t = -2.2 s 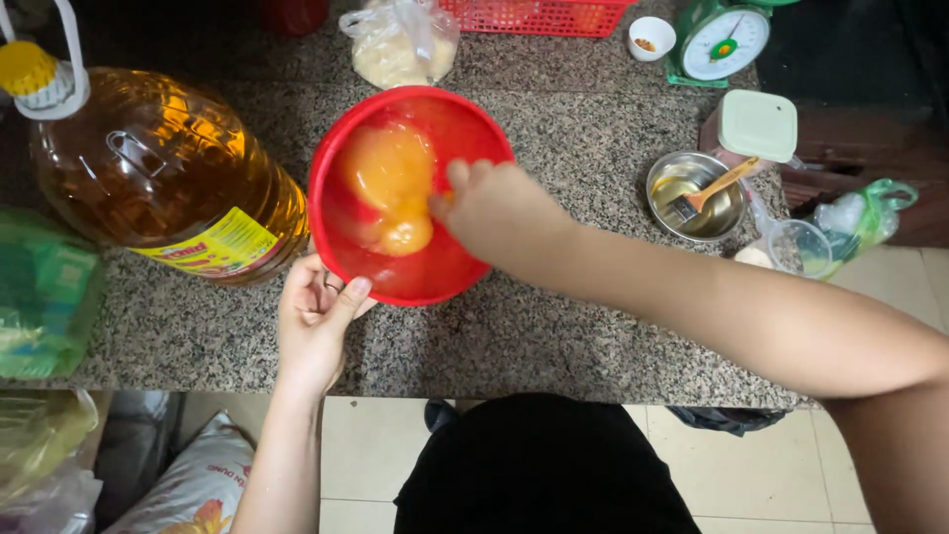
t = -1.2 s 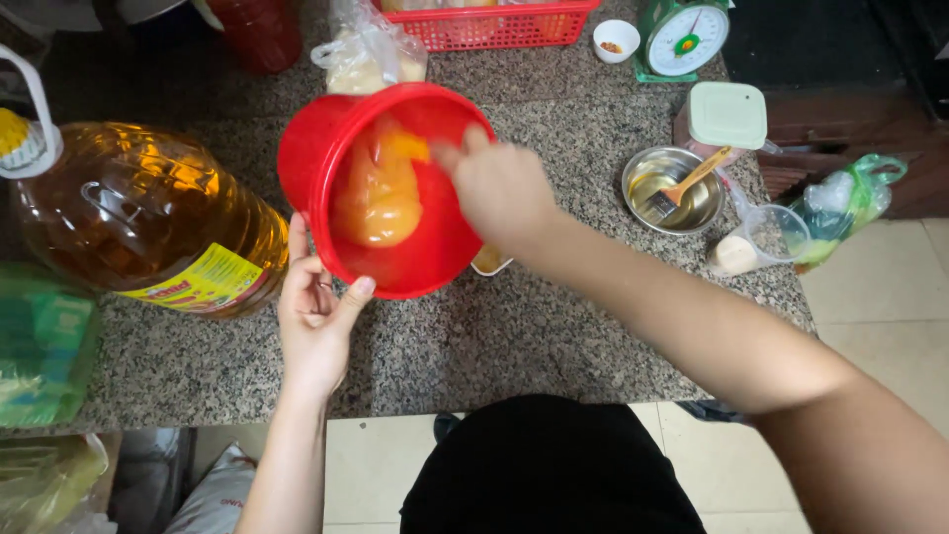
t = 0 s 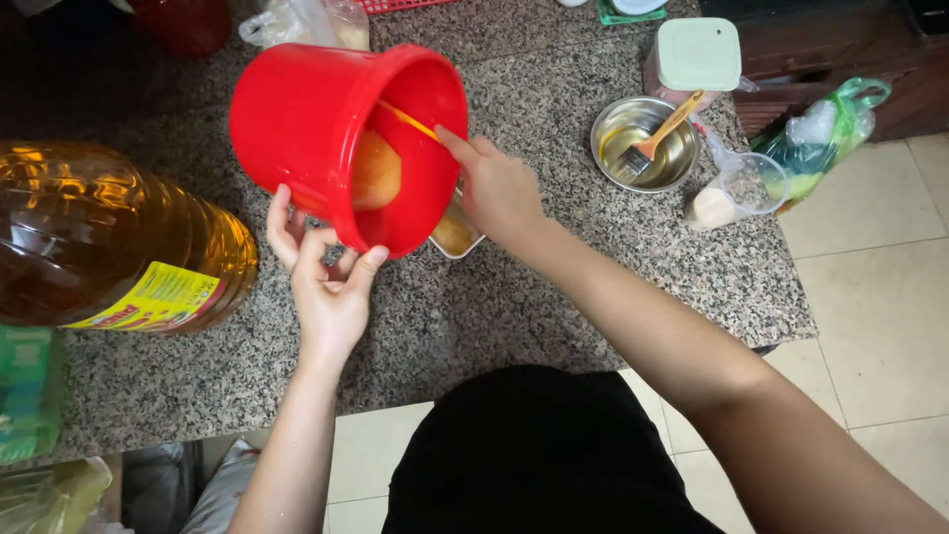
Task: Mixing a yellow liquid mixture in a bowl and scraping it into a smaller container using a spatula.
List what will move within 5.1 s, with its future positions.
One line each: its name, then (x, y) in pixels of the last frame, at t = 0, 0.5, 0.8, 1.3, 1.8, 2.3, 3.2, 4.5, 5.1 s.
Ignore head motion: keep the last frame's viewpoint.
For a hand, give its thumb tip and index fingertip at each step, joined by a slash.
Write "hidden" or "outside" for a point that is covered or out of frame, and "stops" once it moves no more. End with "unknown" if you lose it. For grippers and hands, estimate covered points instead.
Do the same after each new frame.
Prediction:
red plastic tub: (353, 145) (396, 136) (404, 144) (397, 144) (401, 146) (387, 148) (373, 151) stops
yellow spatula: (415, 125) (452, 142) (451, 173) (453, 182) (445, 224) (445, 221) (449, 217) (452, 219) (431, 217)
left hand: (386, 250)/(357, 244) (438, 241)/(413, 238) (444, 240)/(416, 242) (447, 240)/(417, 241) (448, 246)/(420, 242) (445, 244)/(417, 246) (439, 240)/(410, 240) (445, 241)/(417, 241) (449, 240)/(422, 241)
right hand: (461, 174)/(438, 134) (485, 165)/(462, 136) (491, 193)/(463, 170) (479, 204)/(453, 175) (479, 241)/(451, 209) (468, 238)/(447, 212) (483, 248)/(464, 218) (476, 247)/(463, 218) (448, 242)/(442, 227)

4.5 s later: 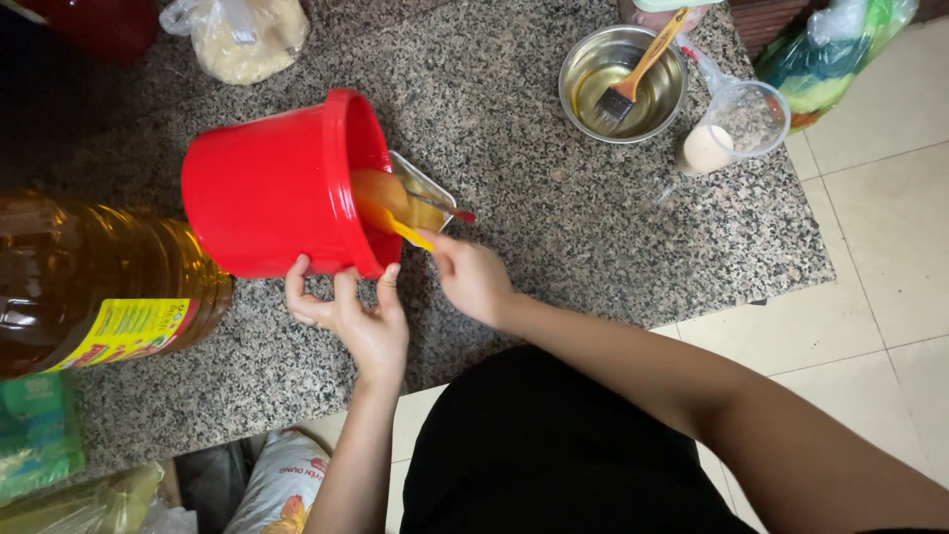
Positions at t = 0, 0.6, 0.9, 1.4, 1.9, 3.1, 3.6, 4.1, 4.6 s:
red plastic tub: (294, 188) (288, 185) (284, 188) (291, 191) (284, 195) (292, 202) (293, 210) (270, 214) (270, 245)
yellow spatula: (405, 231) (386, 229) (405, 222) (384, 226) (397, 237) (391, 215) (426, 212) (419, 219) (420, 227)
left hand: (394, 267)/(362, 274) (398, 267)/(367, 274) (397, 266)/(365, 275) (402, 269)/(369, 276) (398, 267)/(367, 276) (406, 269)/(371, 280) (401, 270)/(369, 286) (348, 273)/(310, 293) (294, 307)/(281, 323)
right hand: (436, 257)/(417, 228) (409, 252)/(401, 236) (440, 254)/(425, 223) (406, 254)/(396, 230) (427, 258)/(409, 230) (420, 246)/(407, 216) (462, 260)/(456, 231) (468, 271)/(454, 237) (464, 269)/(453, 239)

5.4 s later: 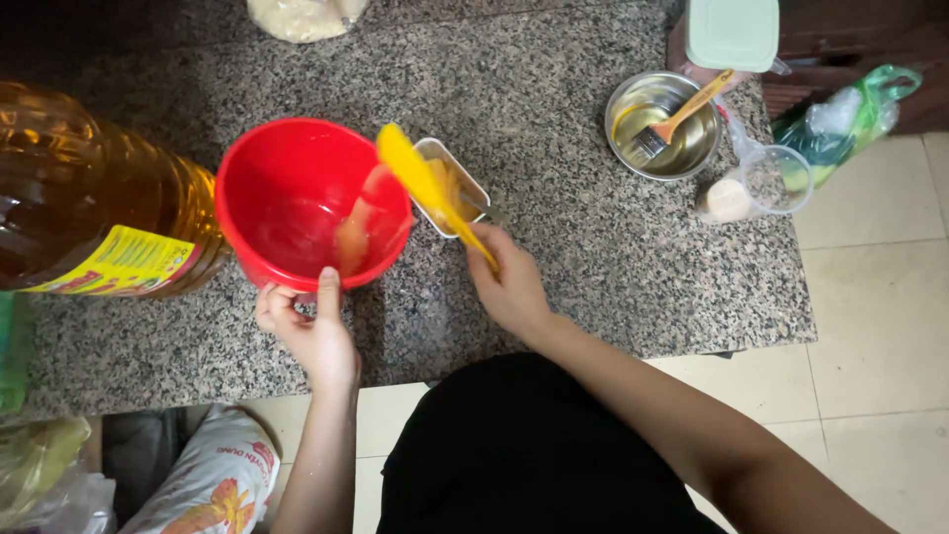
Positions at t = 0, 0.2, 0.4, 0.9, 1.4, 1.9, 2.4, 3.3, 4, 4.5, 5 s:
red plastic tub: (313, 208) (327, 200) (322, 200) (299, 201) (292, 199) (311, 190) (318, 189) (312, 173) (316, 132) (302, 97) (316, 81)
yellow spatula: (436, 197) (373, 248) (381, 254) (365, 255) (365, 255) (365, 255) (365, 255) (341, 180) (284, 143) (283, 103) outside
small metal spoon: (482, 209) (482, 209) (480, 203) (476, 189) (464, 184) (469, 207) hidden hidden hidden hidden hidden
left hand: (327, 275)/(304, 286) (348, 278)/(315, 282) (348, 286)/(316, 285) (329, 288)/(292, 292) (322, 283)/(285, 290) (333, 278)/(299, 281) (337, 282)/(303, 275) (294, 277)/(264, 266) (270, 240)/(242, 229) (219, 203)/(213, 189) (243, 193)/(233, 176)
right hand: (471, 251)/(469, 228) (418, 267)/(416, 248) (432, 252)/(434, 237) (482, 193)/(487, 183) (493, 188)/(485, 182) (487, 210)/(481, 206) (463, 237)/(474, 229) (392, 197)/(368, 187) (349, 148)/(342, 135) (394, 97)/(389, 71) (404, 22)/(415, 21)

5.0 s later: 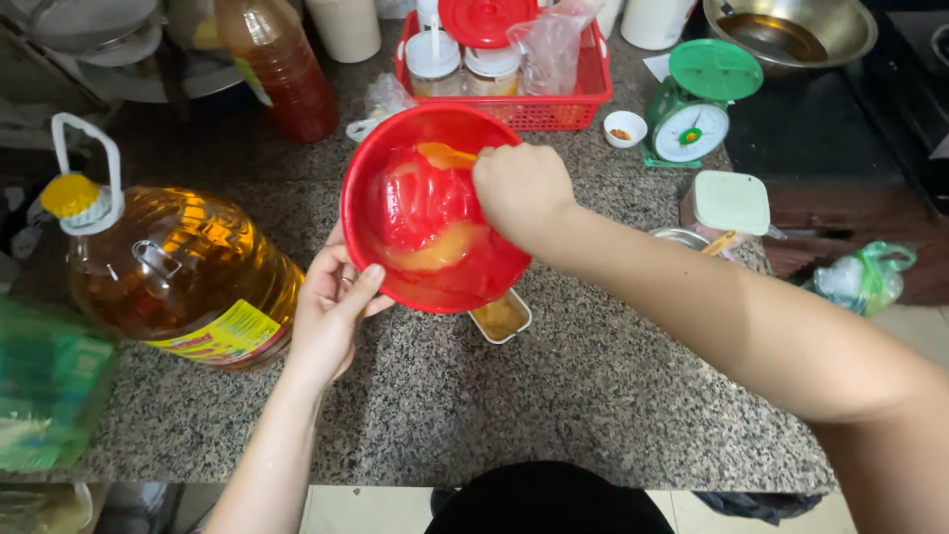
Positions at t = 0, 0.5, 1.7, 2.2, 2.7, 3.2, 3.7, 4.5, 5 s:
red plastic tub: (436, 208) (450, 211) (434, 200) (431, 198) (449, 204) (444, 205) (442, 195) (440, 186) (431, 180)
yellow spatula: (457, 157) (401, 186) (398, 220) (435, 245) (413, 227) (439, 230) (428, 163) (451, 181) (457, 130)
left hand: (373, 271)/(369, 259) (376, 266)/(372, 254) (363, 263)/(352, 248) (368, 262)/(357, 247) (378, 263)/(367, 249) (377, 259)/(367, 246) (377, 259)/(365, 243) (374, 253)/(362, 236) (375, 252)/(363, 234)
right hand: (494, 180)/(500, 180) (441, 219)/(443, 208) (445, 253)/(419, 219) (478, 278)/(452, 243) (457, 255)/(432, 224) (473, 247)/(459, 228) (469, 203)/(450, 174) (486, 203)/(478, 189) (497, 185)/(482, 148)

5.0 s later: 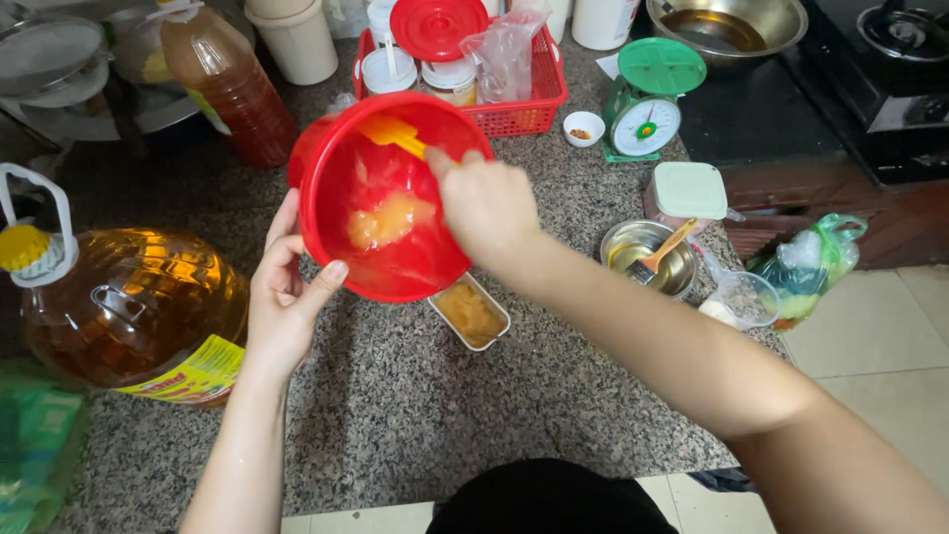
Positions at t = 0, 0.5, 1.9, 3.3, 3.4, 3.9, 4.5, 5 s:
red plastic tub: (393, 194) (390, 182) (393, 201) (401, 257) (396, 265) (401, 293) (391, 297) (366, 305)
yellow spatula: (411, 142) (414, 167) (450, 172) (425, 309) (427, 307) (469, 316) (466, 315) (505, 316)
left hand: (343, 268)/(330, 251) (340, 265)/(325, 252) (382, 278)/(365, 271) (428, 336)/(404, 335) (420, 341)/(396, 341) (423, 358)/(399, 360) (418, 357)/(394, 368) (393, 353)/(370, 369)
right hand: (458, 194)/(441, 161) (470, 198)/(449, 169) (496, 217)/(487, 185) (467, 328)/(450, 321) (476, 330)/(459, 323) (521, 345)/(504, 336) (520, 347)/(502, 335) (546, 352)/(535, 330)

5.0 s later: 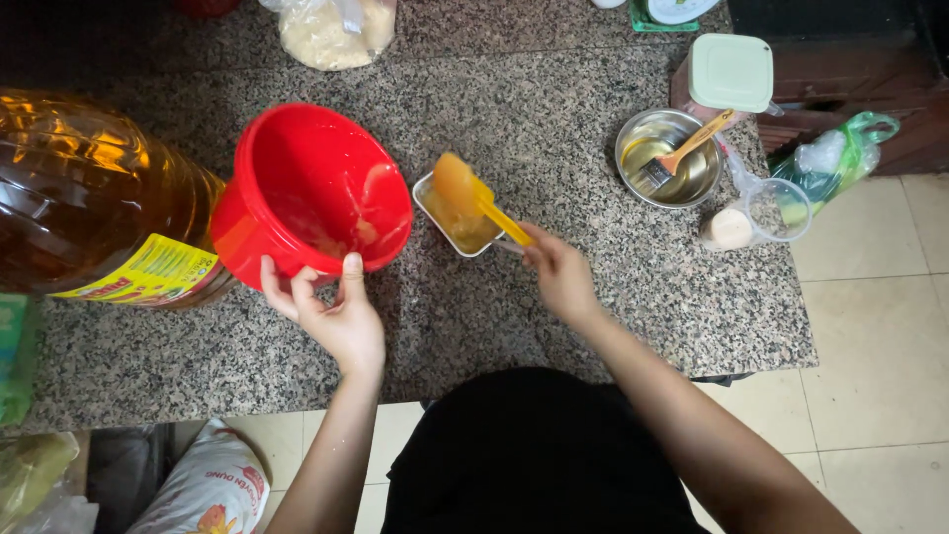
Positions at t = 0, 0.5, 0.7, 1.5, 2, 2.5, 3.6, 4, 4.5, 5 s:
red plastic tub: (313, 196) (327, 202) (331, 198) (344, 157) (344, 158) (343, 151) (359, 144) (293, 155) (317, 156) (329, 164)
yellow spatula: (485, 206) (482, 198) (485, 209) (485, 203) (483, 205) (485, 180) (421, 208) (492, 178) (483, 204) (468, 170)
left hand: (353, 255)/(325, 273) (363, 265)/(335, 283) (365, 264)/(337, 283) (386, 240)/(356, 248) (384, 233)/(354, 241) (389, 231)/(360, 234) (405, 238)/(374, 241) (350, 237)/(316, 248) (370, 240)/(335, 244) (383, 237)/(352, 244)
right hand: (529, 249)/(519, 224) (544, 228)/(522, 199) (547, 243)/(524, 221) (536, 259)/(521, 225) (533, 253)/(523, 230) (534, 214)/(529, 204) (480, 226)/(465, 225) (539, 216)/(534, 206) (532, 243)/(525, 228) (525, 199)/(517, 183)

